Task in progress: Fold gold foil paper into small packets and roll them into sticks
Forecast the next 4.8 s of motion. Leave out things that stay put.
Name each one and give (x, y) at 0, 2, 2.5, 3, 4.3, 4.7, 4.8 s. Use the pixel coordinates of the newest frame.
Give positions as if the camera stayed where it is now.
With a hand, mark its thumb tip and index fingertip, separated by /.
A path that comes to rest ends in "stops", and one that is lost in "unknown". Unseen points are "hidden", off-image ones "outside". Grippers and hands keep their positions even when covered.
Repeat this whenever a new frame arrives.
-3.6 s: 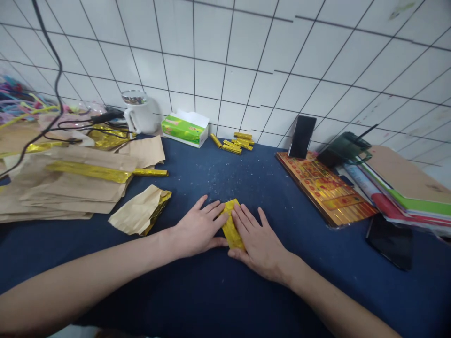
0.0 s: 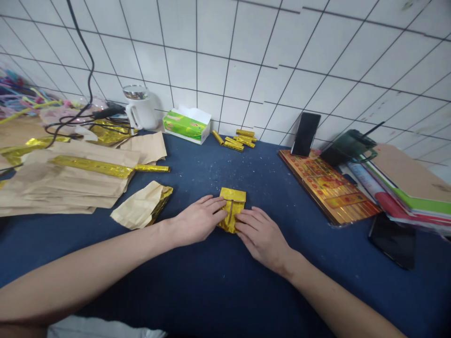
large stack of brown paper sheets: (72, 182) hidden hidden (170, 146) (164, 137) stops
brown sheet with folded gold edge: (93, 168) hidden hidden (178, 145) (163, 135) (165, 137) (164, 140)

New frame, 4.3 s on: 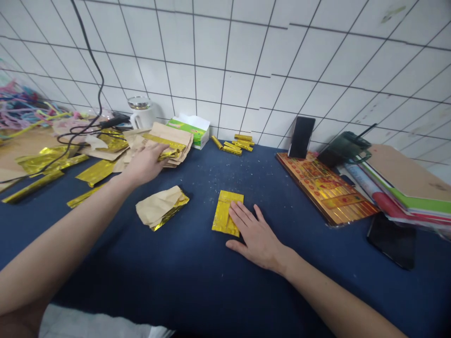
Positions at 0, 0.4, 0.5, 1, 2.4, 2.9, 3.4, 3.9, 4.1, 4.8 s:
brown sheet with folded gold edge: (164, 142) (166, 144) (165, 146) (129, 165) (116, 171) stops
small stack of tan-backed gold foil: (162, 207) (162, 207) (162, 207) (162, 207) (162, 207) (162, 207) (162, 207) (186, 178) (186, 176) (125, 153)
left hand: (166, 158)/(167, 146) (167, 149)/(169, 142) (168, 150)/(167, 144) (132, 167)/(131, 164) (231, 269)/(236, 216) (231, 287)/(235, 225) (232, 286)/(234, 225) (205, 201)/(204, 187) (188, 182)/(187, 184) (122, 141)/(124, 132)

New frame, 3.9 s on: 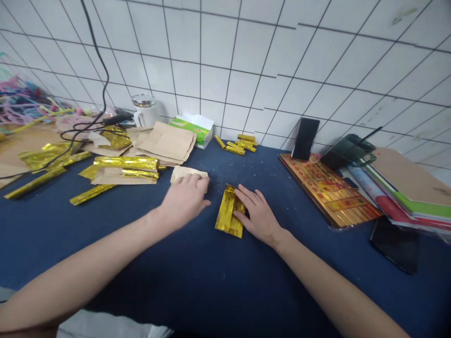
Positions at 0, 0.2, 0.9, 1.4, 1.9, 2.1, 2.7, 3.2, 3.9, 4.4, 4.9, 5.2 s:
small stack of tan-backed gold foil: (190, 177) (190, 175) (130, 150) (132, 165) stops
left hand: (209, 201)/(208, 187) (193, 181)/(191, 183) (128, 138)/(130, 129) (210, 176)/(214, 163) (222, 203)/(230, 200) (225, 207)/(232, 199) (225, 211)/(229, 204) (216, 210)/(231, 202) (214, 221)/(230, 212) (221, 224)/(226, 226) (222, 213)/(218, 218) (223, 211)/(216, 217)
right hand: (237, 211)/(234, 192) (238, 210)/(235, 191) (238, 210)/(235, 190) (239, 209)/(237, 188) (234, 216)/(231, 201) (231, 224)/(231, 199) (235, 216)/(235, 200) (246, 228)/(236, 206) (247, 230)/(235, 223) (242, 229)/(238, 228) (244, 216)/(247, 226) (244, 215)/(248, 226)

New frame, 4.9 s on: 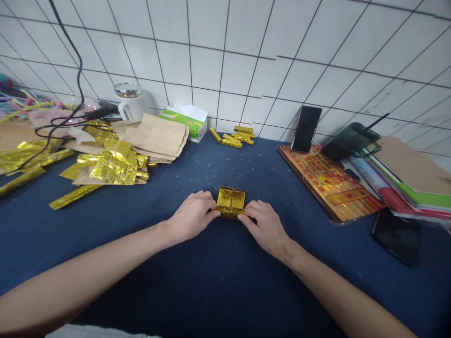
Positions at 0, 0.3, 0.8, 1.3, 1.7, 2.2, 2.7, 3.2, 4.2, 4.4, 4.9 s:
folded gold foil packet: (230, 204) (231, 204) (232, 204) (230, 205) (231, 204) (233, 204) (240, 205) (240, 206) (241, 212) (236, 213) (233, 212)
left hand: (218, 212)/(214, 217) (219, 210)/(212, 216) (220, 210)/(211, 216) (218, 212)/(210, 216) (216, 213)/(219, 213) (220, 234)/(226, 215) (227, 245)/(229, 211) (227, 249)/(228, 210) (229, 228)/(229, 210) (230, 227)/(230, 212) (236, 262)/(238, 215)
right hand: (241, 214)/(244, 225) (241, 213)/(246, 224) (241, 214)/(246, 223) (240, 216)/(246, 222) (240, 216)/(240, 216) (235, 235)/(228, 222) (223, 250)/(225, 223) (219, 268)/(225, 231) (260, 205)/(249, 198) (248, 215)/(237, 205) (245, 219)/(236, 207)

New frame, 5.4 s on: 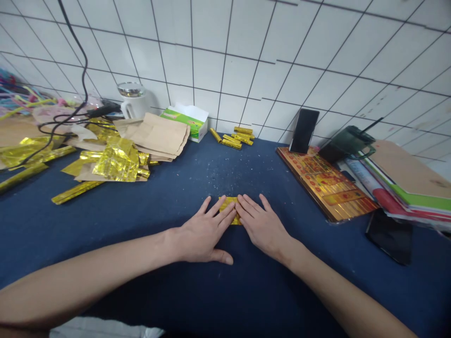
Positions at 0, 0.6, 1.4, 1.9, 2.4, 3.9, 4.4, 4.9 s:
left hand: (234, 263)/(240, 211) (231, 265)/(241, 213) (239, 267)/(237, 220) (235, 265)/(232, 220) (237, 268)/(235, 219) (230, 239)/(227, 217) (228, 264)/(224, 211) (222, 273)/(229, 218)
right hand: (244, 218)/(234, 206) (243, 217)/(236, 197) (226, 209)/(215, 196) (220, 217)/(218, 193) (236, 206)/(227, 192) (231, 220)/(227, 199) stops

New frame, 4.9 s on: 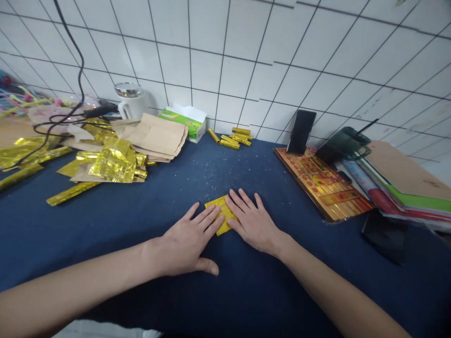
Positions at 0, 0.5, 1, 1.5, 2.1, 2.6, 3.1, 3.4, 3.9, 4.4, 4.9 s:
left hand: (219, 274)/(226, 219) (217, 274)/(225, 219) (217, 273)/(224, 220) (210, 272)/(217, 220) (214, 262)/(218, 210) (216, 271)/(223, 216) (217, 271)/(224, 215) (205, 274)/(216, 221) (220, 258)/(222, 207) (216, 279)/(224, 218) (217, 281)/(223, 220)
right hand: (229, 220)/(225, 200) (235, 213)/(227, 196) (222, 236)/(223, 202) (225, 231)/(224, 201) (224, 231)/(223, 202) (222, 234)/(222, 198) (219, 230)/(219, 200) unknown

